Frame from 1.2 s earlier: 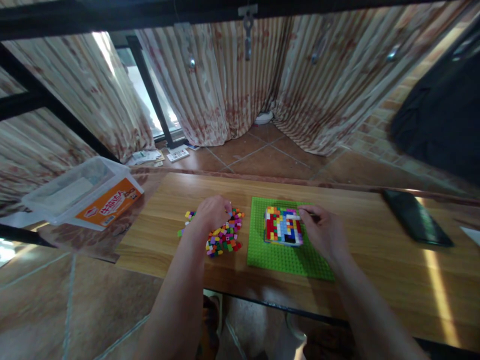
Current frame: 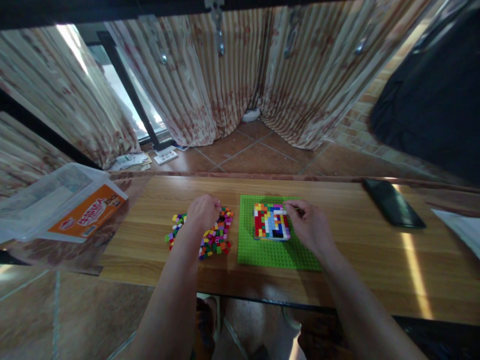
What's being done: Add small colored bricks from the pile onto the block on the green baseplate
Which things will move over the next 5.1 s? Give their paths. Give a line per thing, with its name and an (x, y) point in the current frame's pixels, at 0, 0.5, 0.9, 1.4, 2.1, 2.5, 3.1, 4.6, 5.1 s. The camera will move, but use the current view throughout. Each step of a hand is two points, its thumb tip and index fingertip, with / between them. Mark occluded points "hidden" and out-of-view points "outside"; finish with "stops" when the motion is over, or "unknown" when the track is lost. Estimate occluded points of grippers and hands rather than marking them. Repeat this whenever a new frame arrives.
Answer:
small pale blue brick: hidden hidden (258, 206) (263, 207) (270, 208) (270, 208) (272, 210) hidden hidden
left hand: (216, 209)/(219, 214) (216, 209)/(219, 208) (254, 207)/(258, 210) (268, 209)/(268, 213) (268, 208)/(266, 198) (272, 209)/(271, 202) (271, 211)/(271, 204) (202, 206)/(209, 204) (214, 202)/(217, 201)
right hand: (287, 205)/(281, 207) (288, 205)/(281, 206) (291, 205)/(282, 204) (290, 204)/(282, 205) (277, 204)/(273, 201) (275, 205)/(270, 201) stops

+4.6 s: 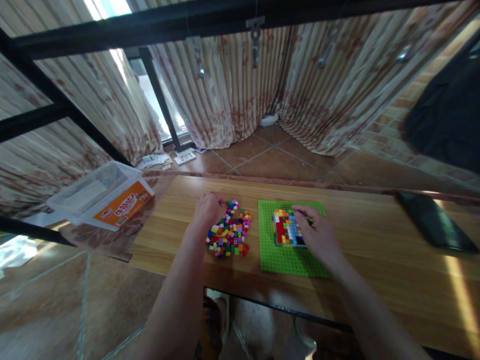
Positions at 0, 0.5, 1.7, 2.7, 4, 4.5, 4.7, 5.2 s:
small lilac brick: hidden hidden (251, 202) (292, 209) (275, 210) (277, 213) (279, 214) (282, 215)
left hand: (222, 206)/(228, 205) (233, 203)/(236, 203) (251, 204)/(252, 203) (292, 213)/(297, 215) (275, 211)/(279, 215) (276, 214)/(280, 218) (278, 216)/(283, 218) (281, 216)/(283, 218)

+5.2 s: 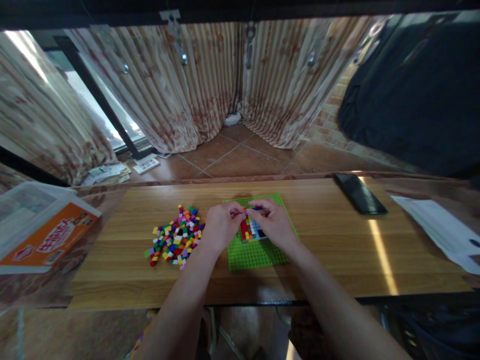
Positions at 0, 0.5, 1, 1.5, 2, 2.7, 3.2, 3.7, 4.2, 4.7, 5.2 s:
small pink brick: hidden hidden (230, 213) (239, 210) (242, 211) (234, 212) (235, 214) (238, 214) stops
left hand: (243, 214)/(245, 216) (237, 211)/(238, 215) (230, 214)/(238, 206) (240, 214)/(240, 203) (241, 214)/(245, 206) (232, 214)/(238, 213) (233, 216)/(237, 210) (237, 214)/(240, 211) (238, 216)/(239, 212) (238, 211)/(239, 211) (239, 212)/(242, 210)

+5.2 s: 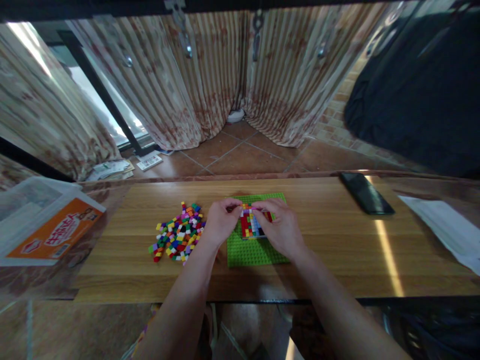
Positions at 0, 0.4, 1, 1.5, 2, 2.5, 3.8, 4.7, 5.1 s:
left hand: (242, 209)/(245, 208) (238, 209)/(245, 207) (241, 214)/(245, 211) (240, 213)/(247, 211) (242, 211)/(246, 210) (244, 212)/(248, 209) (192, 226)/(195, 224) (242, 215)/(246, 218) (242, 215)/(247, 216)
right hand: (254, 209)/(250, 210) (244, 217)/(240, 218) (245, 215)/(242, 215) (246, 214)/(240, 210) (247, 214)/(240, 210) (246, 215)/(241, 212) (261, 205)/(259, 203) (265, 201)/(261, 200) (261, 204)/(256, 202)

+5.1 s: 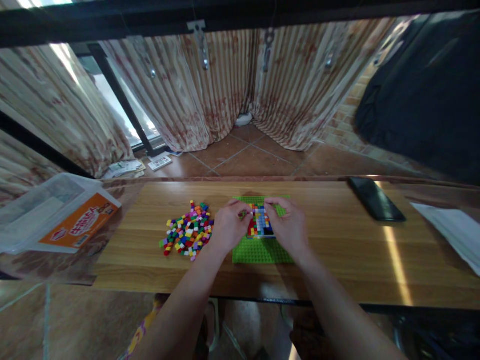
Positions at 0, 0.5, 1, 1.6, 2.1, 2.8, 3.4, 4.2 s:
left hand: (249, 215)/(253, 216) (247, 216)/(252, 214) (249, 211)/(248, 208) (251, 212)/(248, 210) (211, 219)/(217, 220) (211, 222)/(217, 224) (211, 217)/(214, 218) (253, 214)/(257, 213)
right hand: (268, 205)/(263, 202) (257, 210)/(254, 205) (257, 210)/(254, 206) (258, 211)/(255, 206) (259, 211)/(256, 207) (258, 210)/(256, 208) (259, 210)/(256, 207) (259, 211)/(254, 211)

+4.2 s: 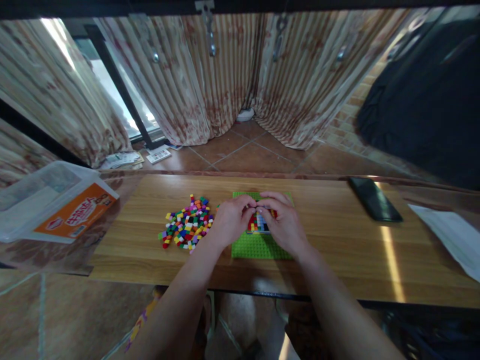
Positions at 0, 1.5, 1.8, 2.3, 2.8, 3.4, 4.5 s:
left hand: (253, 209)/(258, 209) (252, 206)/(251, 203) (253, 205)/(252, 203) (254, 206)/(252, 203) (234, 190)/(236, 196) (212, 181)/(216, 188) (246, 209)/(250, 207)
right hand: (259, 207)/(254, 207) (260, 208)/(257, 208) (260, 208)/(258, 208) (259, 208)/(258, 209) (273, 198)/(268, 199) (221, 228)/(214, 221) (251, 203)/(247, 200)

